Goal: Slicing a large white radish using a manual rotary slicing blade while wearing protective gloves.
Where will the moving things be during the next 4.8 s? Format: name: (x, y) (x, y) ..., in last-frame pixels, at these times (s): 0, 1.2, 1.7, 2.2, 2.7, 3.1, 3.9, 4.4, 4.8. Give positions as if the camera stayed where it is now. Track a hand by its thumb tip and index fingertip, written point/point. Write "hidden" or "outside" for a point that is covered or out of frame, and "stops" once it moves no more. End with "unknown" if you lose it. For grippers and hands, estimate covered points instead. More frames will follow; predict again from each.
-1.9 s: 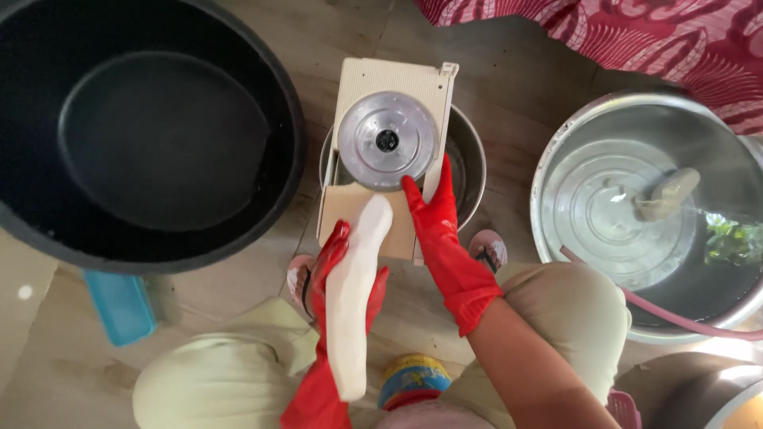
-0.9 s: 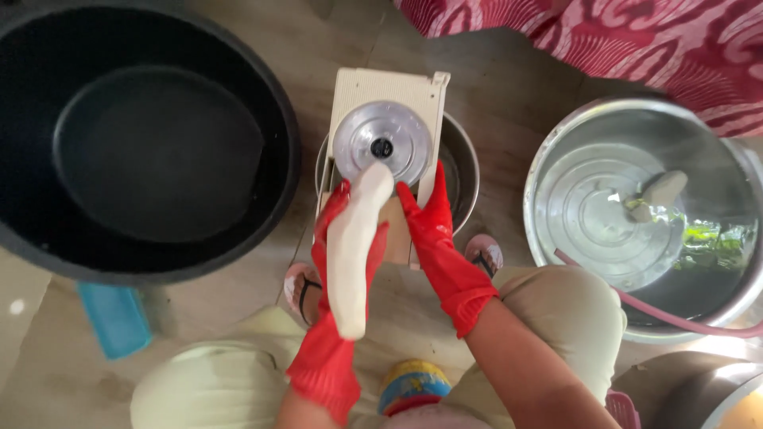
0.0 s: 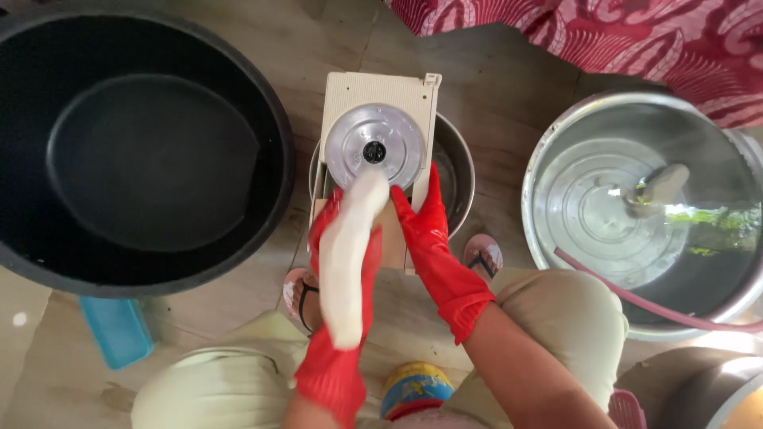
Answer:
large peeled white radish: (345, 254) (338, 230) (343, 225) (346, 240) (338, 263) (328, 293) (342, 218) (338, 238) (336, 273)
left hand: (370, 217)/(328, 197) (378, 260)/(337, 230) (396, 227)/(351, 187) (384, 232)/(343, 192) (384, 237)/(343, 209) (379, 264)/(325, 239) (379, 260)/(334, 230) (359, 183)/(358, 177) (371, 250)/(339, 216)

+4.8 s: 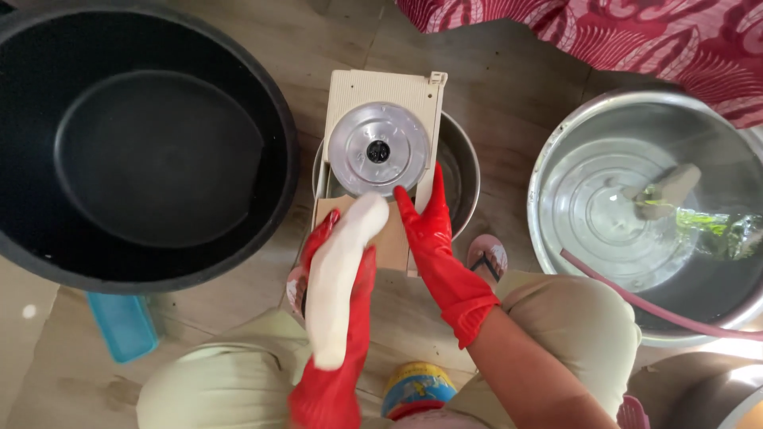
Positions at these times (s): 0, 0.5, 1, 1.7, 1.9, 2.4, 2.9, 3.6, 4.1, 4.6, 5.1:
large peeled white radish: (335, 276) (340, 253) (328, 242) (323, 275) (315, 271) (318, 273) (318, 268) (323, 215) (323, 217) (324, 208) (322, 201)
left hand: (370, 253)/(339, 219) (393, 229)/(328, 201) (393, 203)/(361, 185) (380, 219)/(344, 203) (369, 223)/(339, 203) (371, 226)/(356, 245) (387, 219)/(347, 205) (385, 175)/(360, 163) (379, 193)/(372, 200) (395, 166)/(350, 152) (383, 169)/(364, 154)
right hand: (396, 194)/(437, 164) (390, 205)/(384, 176) (385, 227)/(379, 183) (402, 185)/(449, 164) (399, 182)/(444, 165) (399, 183)/(446, 164) (404, 187)/(446, 166) (396, 189)/(439, 170) (399, 185)/(440, 168) stops

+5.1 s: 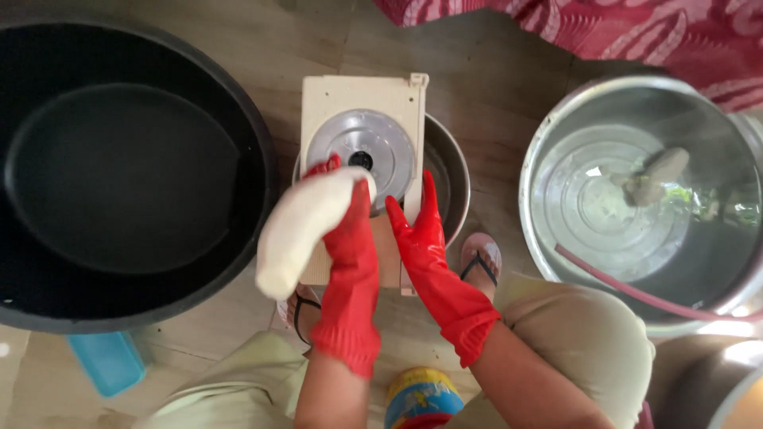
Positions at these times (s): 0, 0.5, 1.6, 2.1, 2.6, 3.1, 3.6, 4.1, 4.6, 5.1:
large peeled white radish: (302, 222) (303, 230) (303, 240) (303, 233) (304, 215) (310, 208) (311, 202) (313, 218) (320, 184) (330, 277)
left hand: (365, 182)/(344, 166) (374, 187)/(337, 173) (364, 209)/(369, 224) (366, 197)/(347, 182) (374, 187)/(338, 168) (367, 181)/(345, 164) (380, 177)/(342, 159) (379, 182)/(339, 171) (376, 158)/(345, 147) (369, 224)/(351, 225)

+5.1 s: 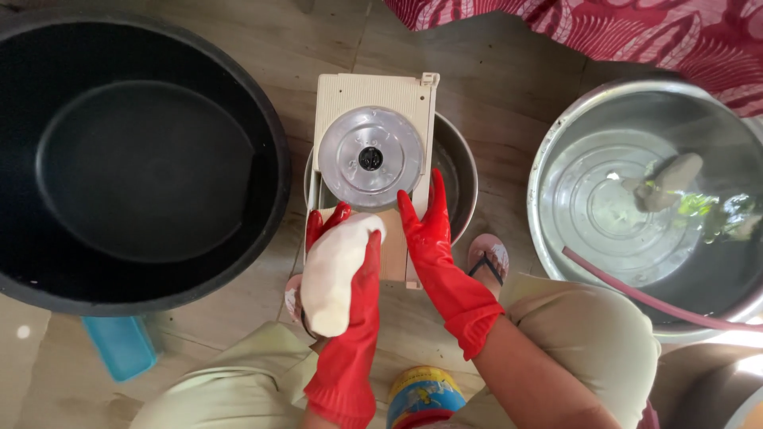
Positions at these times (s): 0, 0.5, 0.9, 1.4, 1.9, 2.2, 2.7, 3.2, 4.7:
large peeled white radish: (335, 267) (367, 272) (367, 274) (379, 264) (383, 200) (377, 252) (370, 242) (367, 242) (354, 245)
left hand: (375, 216)/(357, 218) (377, 240)/(364, 218) (368, 226)/(374, 224) (404, 245)/(375, 207) (397, 191)/(381, 167) (372, 230)/(367, 205) (404, 232)/(366, 205) (405, 231)/(362, 204) (399, 238)/(356, 209)
right hand: (397, 185)/(436, 167) (399, 185)/(438, 166) (399, 188)/(436, 167) (401, 186)/(439, 166) (404, 200)/(438, 171) (396, 186)/(434, 164) stops

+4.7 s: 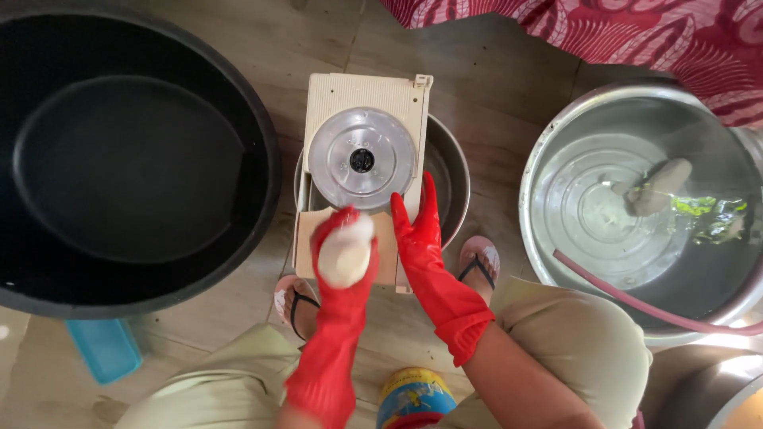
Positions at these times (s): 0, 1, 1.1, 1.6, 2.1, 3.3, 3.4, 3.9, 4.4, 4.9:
large peeled white radish: (345, 251) (341, 259) (345, 236) (342, 244) (341, 251) (340, 182) (338, 156) (340, 146) (351, 206) (336, 181)
left hand: (390, 244)/(347, 215) (387, 247)/(350, 227) (381, 226)/(355, 211) (373, 230)/(353, 221) (387, 240)/(354, 223) (383, 188)/(338, 169) (382, 180)/(326, 155) (382, 179)/(329, 143) (396, 230)/(344, 190) (403, 184)/(328, 161)

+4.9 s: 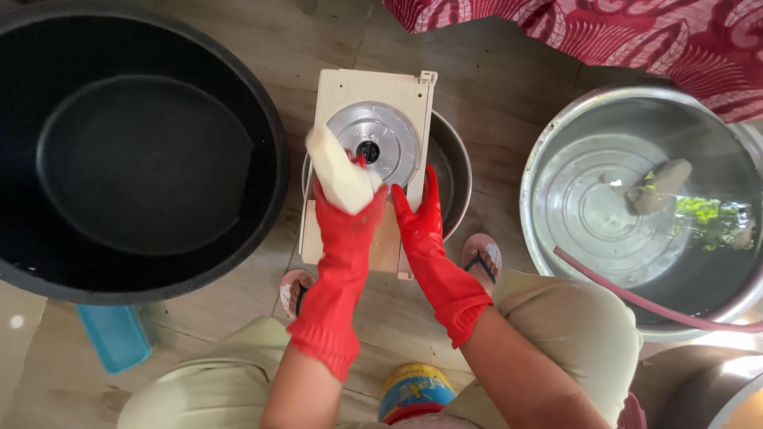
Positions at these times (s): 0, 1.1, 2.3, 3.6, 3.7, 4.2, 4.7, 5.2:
large peeled white radish: (341, 174) (326, 158) (327, 179) (319, 165) (318, 140) (315, 135) (312, 144) (312, 144)
left hand: (405, 178)/(334, 155) (388, 160)/(338, 141) (381, 191)/(327, 167) (388, 169)/(312, 165) (387, 149)/(323, 136) (391, 144)/(323, 137) (384, 149)/(319, 141) (382, 147)/(316, 141)

